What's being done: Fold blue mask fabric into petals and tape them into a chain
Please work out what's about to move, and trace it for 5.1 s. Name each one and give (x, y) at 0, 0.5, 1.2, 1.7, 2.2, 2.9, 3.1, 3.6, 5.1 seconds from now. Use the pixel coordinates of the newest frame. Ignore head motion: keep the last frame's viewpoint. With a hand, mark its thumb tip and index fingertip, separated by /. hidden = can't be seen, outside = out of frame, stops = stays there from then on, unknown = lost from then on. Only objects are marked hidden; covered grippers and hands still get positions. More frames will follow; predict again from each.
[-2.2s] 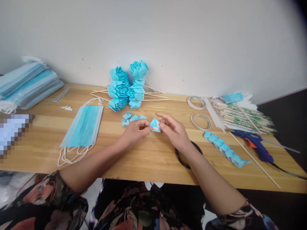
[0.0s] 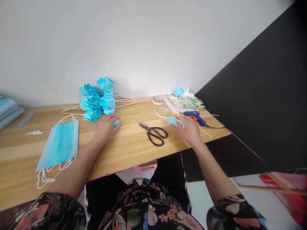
chain of blue fabric petals: (177, 123) (177, 123) (147, 144) (147, 145) (142, 144) (139, 140) (139, 141) (140, 139) (138, 135)
left hand: (118, 123)/(119, 119) (119, 121)/(121, 119) (139, 139)/(138, 145) (137, 138)/(135, 145) (137, 136)/(135, 143) (136, 130)/(135, 139) (138, 134)/(135, 140) (135, 131)/(130, 138) (102, 72)/(103, 63)
right hand: (176, 122)/(173, 117) (174, 124)/(175, 122) (144, 146)/(145, 144) (141, 143)/(143, 141) (141, 139)/(141, 140) (142, 137)/(140, 138) (141, 137)/(137, 135) (145, 139)/(139, 141) (142, 137)/(138, 136)

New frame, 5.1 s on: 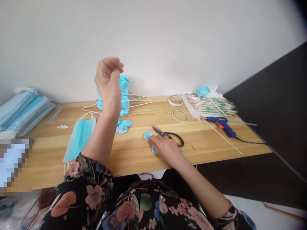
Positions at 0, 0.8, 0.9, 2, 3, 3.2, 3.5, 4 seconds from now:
chain of blue fabric petals: (151, 138) (170, 134) (170, 133) (170, 123) (156, 147) (151, 153) (148, 150) (156, 160)
folded blue fabric petal: hidden hidden hidden hidden hidden (169, 154) (175, 164) (157, 129)
left hand: (118, 73)/(119, 64) (141, 77)/(137, 63) (140, 77)/(143, 72) (171, 120)/(176, 107) (163, 139)/(161, 143) (160, 145)/(158, 148) (156, 144)/(154, 148) (159, 153)/(160, 153)
right hand: (155, 143)/(151, 140) (167, 125)/(164, 119) (167, 125)/(164, 119) (168, 107)/(167, 96) (166, 141)/(165, 141) (170, 153)/(166, 154) (183, 164)/(181, 167) (157, 124)/(158, 123)

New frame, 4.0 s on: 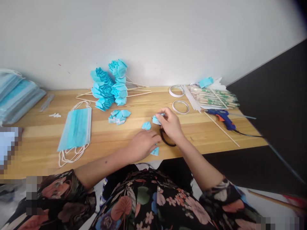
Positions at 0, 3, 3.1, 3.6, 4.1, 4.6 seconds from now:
chain of blue fabric petals: (154, 151) (175, 125) (174, 125) (161, 123) (159, 120) (159, 124)
folded blue fabric petal: (157, 119) (147, 111) stops
left hand: (158, 144)/(158, 144) (140, 84)/(142, 64) (140, 84)/(141, 63) (156, 111)/(159, 110) (134, 96)/(126, 75) (157, 121)/(157, 123)
right hand: (157, 114)/(157, 114) (188, 128)/(186, 121) (187, 128)/(184, 121) (173, 123)/(169, 119) (169, 120)/(166, 117) (167, 123)/(162, 120)

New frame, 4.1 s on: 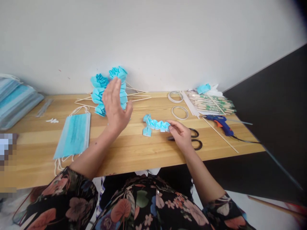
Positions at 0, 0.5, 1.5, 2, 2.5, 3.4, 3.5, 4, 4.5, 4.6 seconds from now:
chain of blue fabric petals: (159, 126) (158, 131) (153, 136) (159, 132) (162, 133) (163, 138) (163, 139) stops
left hand: (134, 103)/(127, 83) (157, 128)/(156, 129) (156, 130)/(152, 135) (155, 121)/(159, 124) (154, 130)/(158, 123) (159, 133)/(157, 139) stops
right hand: (169, 127)/(165, 123) (167, 129)/(162, 126) (160, 132)/(160, 134) (170, 130)/(170, 131) (175, 129)/(171, 125) (162, 131)/(159, 131) (161, 133)/(159, 132) (159, 134)/(163, 137) stops

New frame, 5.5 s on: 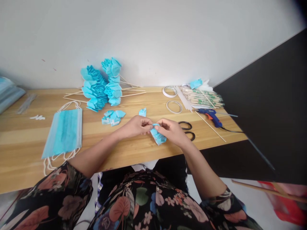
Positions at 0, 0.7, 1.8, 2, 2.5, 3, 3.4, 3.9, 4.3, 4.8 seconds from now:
chain of blue fabric petals: (158, 134) (161, 134) (161, 141) (170, 139) (160, 123) stops
thin white tape roll: (174, 107) (174, 107) (174, 107) (174, 107) (174, 107) (174, 107) (167, 105) (162, 105) (169, 107) (167, 110)
left hand: (154, 128)/(151, 132) (155, 128)/(152, 129) (153, 127)/(150, 129) (146, 112)/(144, 115) (140, 111)/(143, 110) (142, 113)/(146, 113) (150, 114)/(154, 110) (154, 117)/(156, 115) (152, 110)/(154, 117) (151, 110)/(152, 121)
right hand: (155, 127)/(157, 129) (165, 123)/(166, 129) (157, 132)/(159, 135) (168, 131)/(170, 133) (158, 109)/(158, 112) (175, 112)/(173, 112) (183, 100)/(179, 105) (173, 102)/(170, 106) (177, 104)/(172, 111) (174, 110)/(168, 118)

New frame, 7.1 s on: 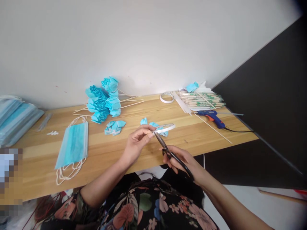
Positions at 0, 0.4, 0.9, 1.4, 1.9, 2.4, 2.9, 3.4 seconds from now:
black scissors: (171, 155) (170, 155) (169, 156) (169, 156) (169, 157) (186, 131) (188, 130) (188, 130)
thin white tape roll: (165, 128) (163, 127) (164, 130) (162, 129) (159, 127) (154, 127) (165, 116) (167, 116)
small white tape piece: hidden hidden hidden hidden (152, 135) (145, 135) (145, 133) (144, 133)
left hand: (152, 134)/(153, 138) (152, 134)/(152, 138) (150, 135)/(150, 139) (150, 137)/(150, 140) (152, 136)/(152, 141) (148, 134)/(147, 138) (145, 135)/(144, 139) (145, 130)/(149, 130)
right hand: (168, 158)/(159, 151) (168, 158)/(158, 152) (166, 157)/(157, 153) (164, 155)/(157, 154) (162, 158)/(158, 155) (187, 132)/(188, 126) (166, 124)/(163, 126) (157, 125)/(157, 127)

